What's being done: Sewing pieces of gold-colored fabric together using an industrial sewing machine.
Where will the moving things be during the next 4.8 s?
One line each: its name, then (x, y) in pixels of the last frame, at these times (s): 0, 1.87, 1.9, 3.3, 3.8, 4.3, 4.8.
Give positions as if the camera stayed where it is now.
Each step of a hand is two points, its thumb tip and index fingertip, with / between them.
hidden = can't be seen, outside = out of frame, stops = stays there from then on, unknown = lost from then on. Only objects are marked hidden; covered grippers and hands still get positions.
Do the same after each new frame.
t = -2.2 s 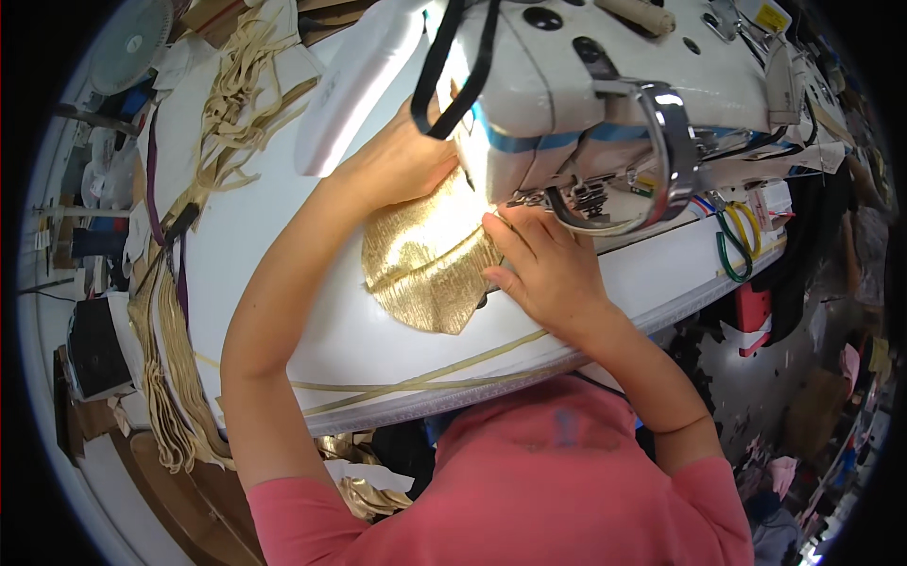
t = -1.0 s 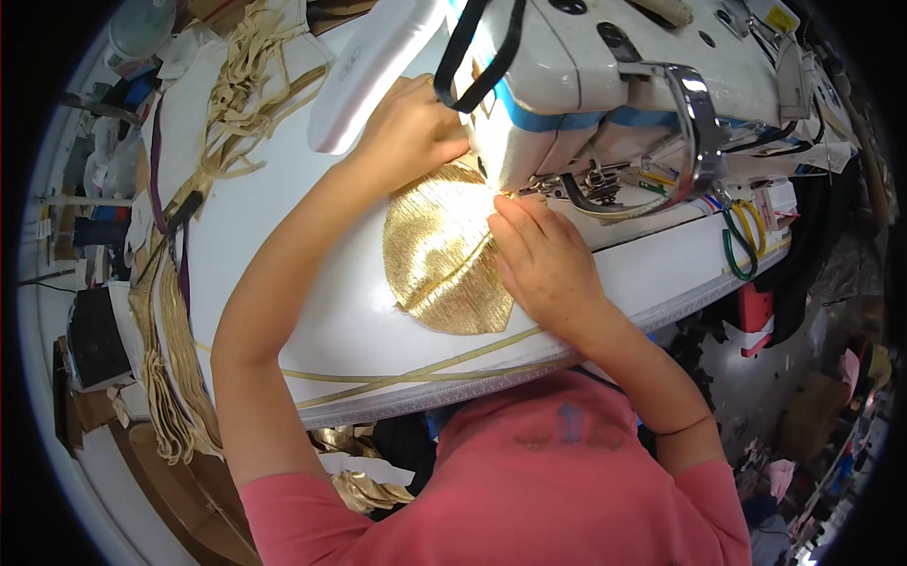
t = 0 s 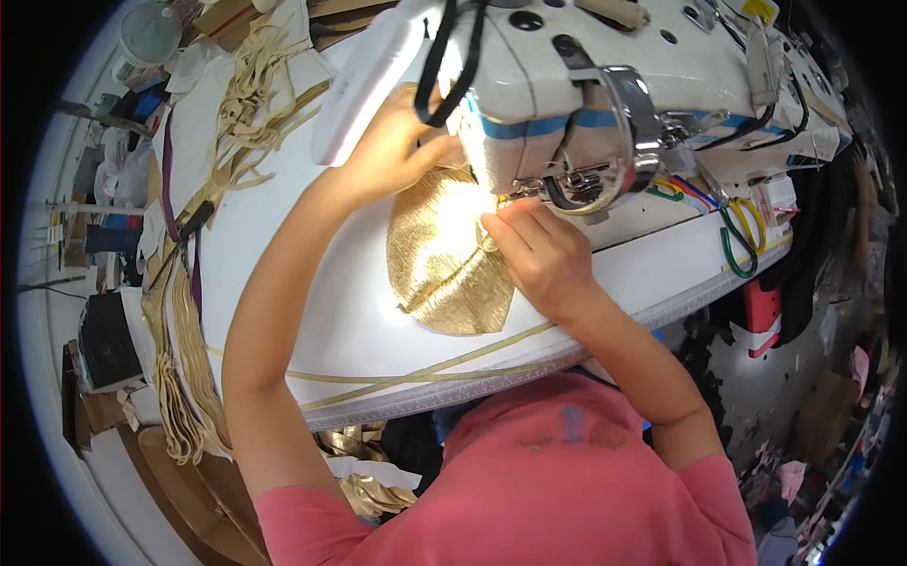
gold fabric cup piece: (448, 243) (473, 270) (474, 271) (414, 189) stops
narrow beige tape strip: hidden (521, 255) (522, 256) (507, 277) (504, 277) stops
left hand: (456, 152)/(456, 140) (491, 198)/(476, 194) (488, 198)/(473, 195) (476, 243)/(502, 220) (478, 246)/(511, 226) (475, 247)/(505, 229) (470, 246)/(504, 227)
right hand: (505, 240)/(490, 220) (543, 238)/(518, 216) (541, 240)/(515, 219) (515, 209)/(521, 198) (519, 203)/(518, 185) (516, 202)/(519, 189) (517, 194)/(530, 183)

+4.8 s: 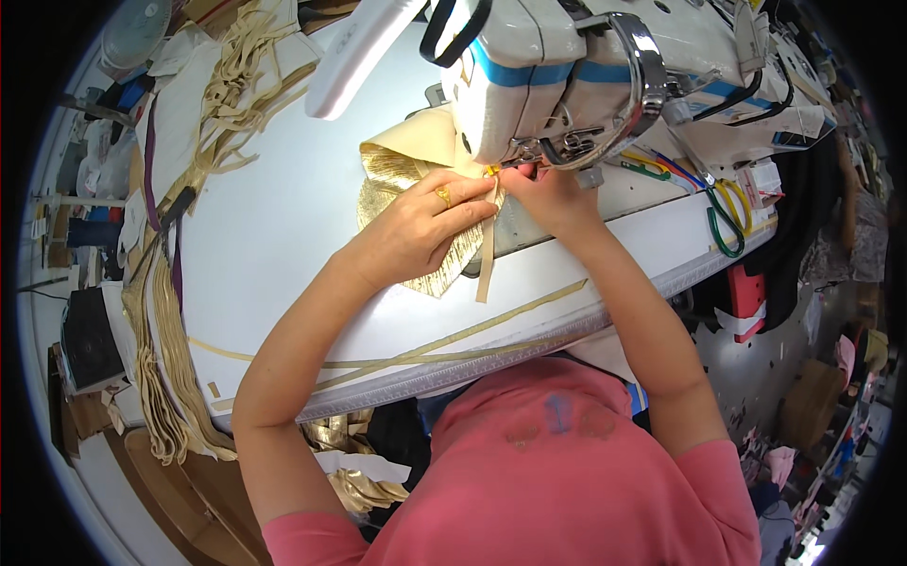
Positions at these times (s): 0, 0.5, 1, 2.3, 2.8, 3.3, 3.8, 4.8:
gold fabric cup piece: (404, 173) (395, 172) (394, 173) (471, 257) (467, 242) (469, 244) (418, 201) (416, 199)
narrow beige tape strip: (488, 255) (498, 254) (491, 256) (514, 246) (513, 242) (513, 243) (546, 206) (524, 232)
left hand: (458, 224)/(494, 204) (465, 221)/(496, 199) (458, 221)/(492, 194) (480, 196)/(477, 180) (467, 170)/(462, 165) (458, 184)/(465, 169) (489, 240)/(500, 199) (483, 244)/(502, 210)
right hand: (505, 174)/(519, 164) (507, 174)/(523, 163) (510, 174)/(506, 161) (525, 215)/(505, 197) (522, 215)/(501, 199) (523, 216)/(502, 199) (535, 205)/(524, 187) (532, 221)/(513, 203)

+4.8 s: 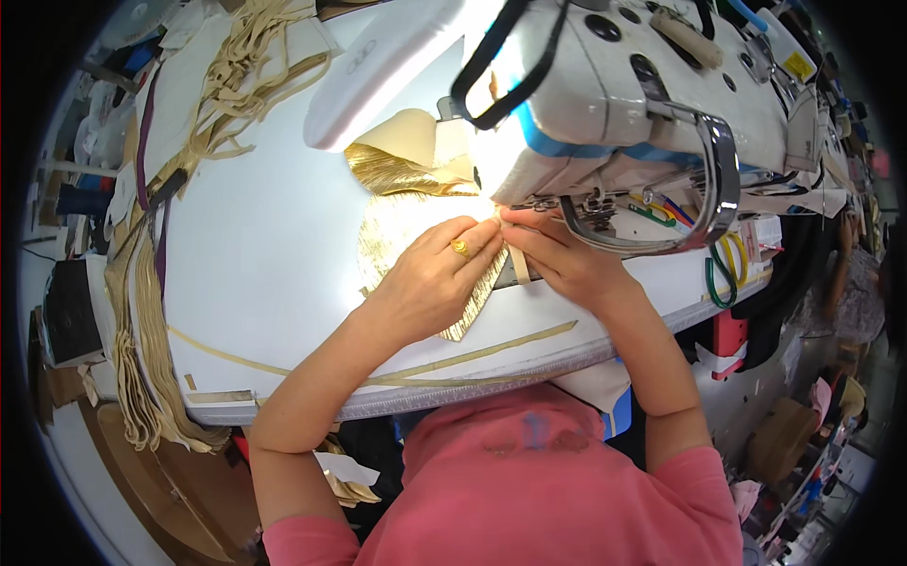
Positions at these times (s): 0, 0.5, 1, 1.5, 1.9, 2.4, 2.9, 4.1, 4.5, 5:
narrow beige tape strip: (517, 260) (510, 263) (533, 247) (523, 263) (523, 262) (522, 267) (520, 273) (497, 276) stops
left hand: (474, 269)/(498, 238) (463, 272)/(498, 233) (470, 273)/(499, 237) (480, 273)/(503, 235) (482, 275)/(503, 235) (483, 273)/(500, 235) (482, 272)/(499, 235) (471, 256)/(496, 216) (473, 259)/(496, 222) (474, 262)/(494, 225)

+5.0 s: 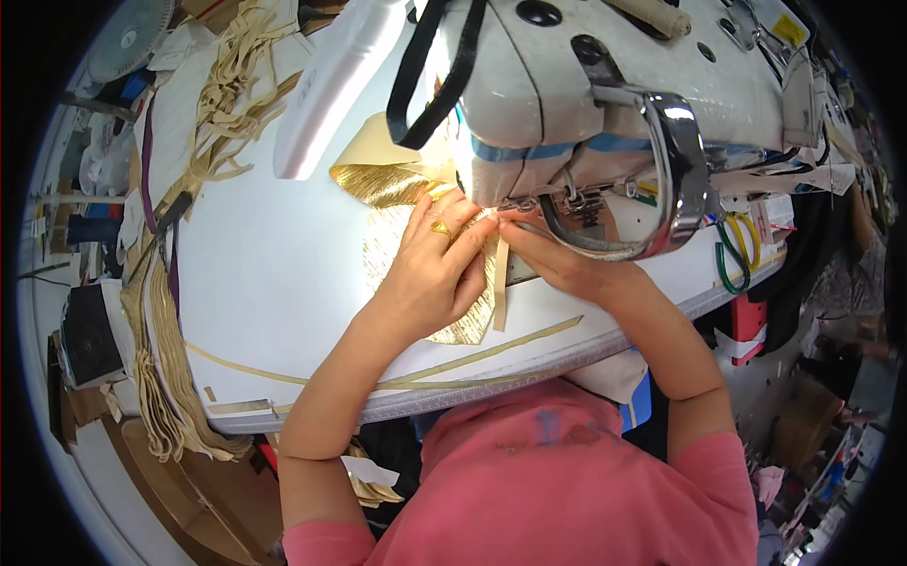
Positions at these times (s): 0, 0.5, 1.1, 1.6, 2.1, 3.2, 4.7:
gold fabric cup piece: (394, 219) (394, 220) (468, 304) (400, 218) (407, 221) (406, 219) (407, 213)
narrow beige tape strip: (500, 277) (499, 276) (492, 307) (504, 277) (516, 272) (507, 260) (505, 238)
left hand: (476, 262)/(493, 224) (474, 263)/(491, 225) (456, 254)/(483, 218) (478, 261)/(488, 224) (489, 258)/(497, 222) (486, 258)/(499, 220) (475, 248)/(494, 214)
right hand: (523, 239)/(500, 224) (518, 242)/(497, 222) (506, 249)/(509, 246) (522, 248)/(505, 236) (532, 248)/(512, 225) (534, 251)/(518, 231) outside

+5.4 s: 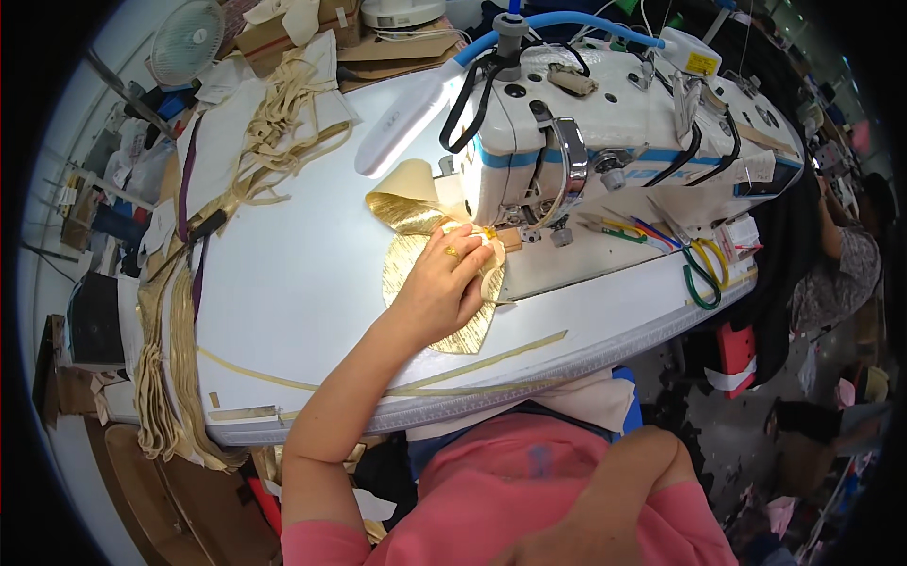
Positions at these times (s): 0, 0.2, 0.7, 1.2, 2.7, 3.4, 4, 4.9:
right hand: outside outside outside outside (547, 263)/(517, 232) (549, 349)/(534, 334) outside (519, 274)/(506, 252)

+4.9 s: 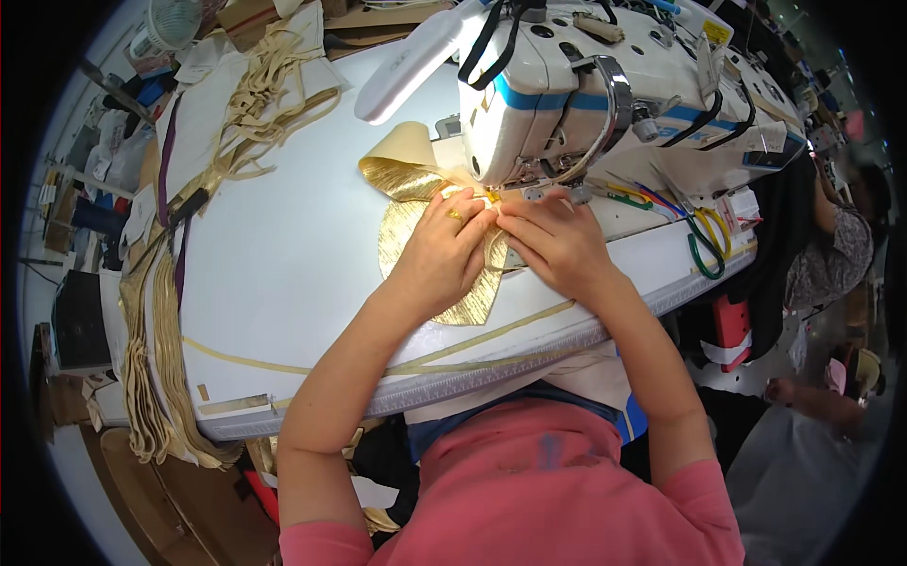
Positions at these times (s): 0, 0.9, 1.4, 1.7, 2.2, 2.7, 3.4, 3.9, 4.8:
gold fabric cup piece: (411, 219) (415, 216) (414, 217) (405, 217) (424, 220) (436, 225) stops
narrow beige tape strip: (493, 248) (500, 237) (500, 237) (500, 237) (508, 279) hidden hidden (500, 291) hidden
long curved gold fabric panel: hidden hidden hidden hidden hidden hidden hidden (242, 302) (292, 301)
left hand: (480, 243)/(493, 212) (477, 248)/(492, 213) (479, 245)/(493, 213) (481, 240)/(491, 212) (498, 239)/(502, 213) (125, 361)/(123, 358) (132, 348)/(131, 348) (301, 335)/(292, 327) (332, 346)/(304, 321)
right hand: (516, 241)/(502, 217) (526, 218)/(512, 200) (535, 218)/(519, 208) (534, 221)/(515, 202) (530, 234)/(519, 233) (538, 229)/(523, 227) (539, 237)/(524, 237) (375, 330)/(327, 317) (333, 286)/(293, 282)

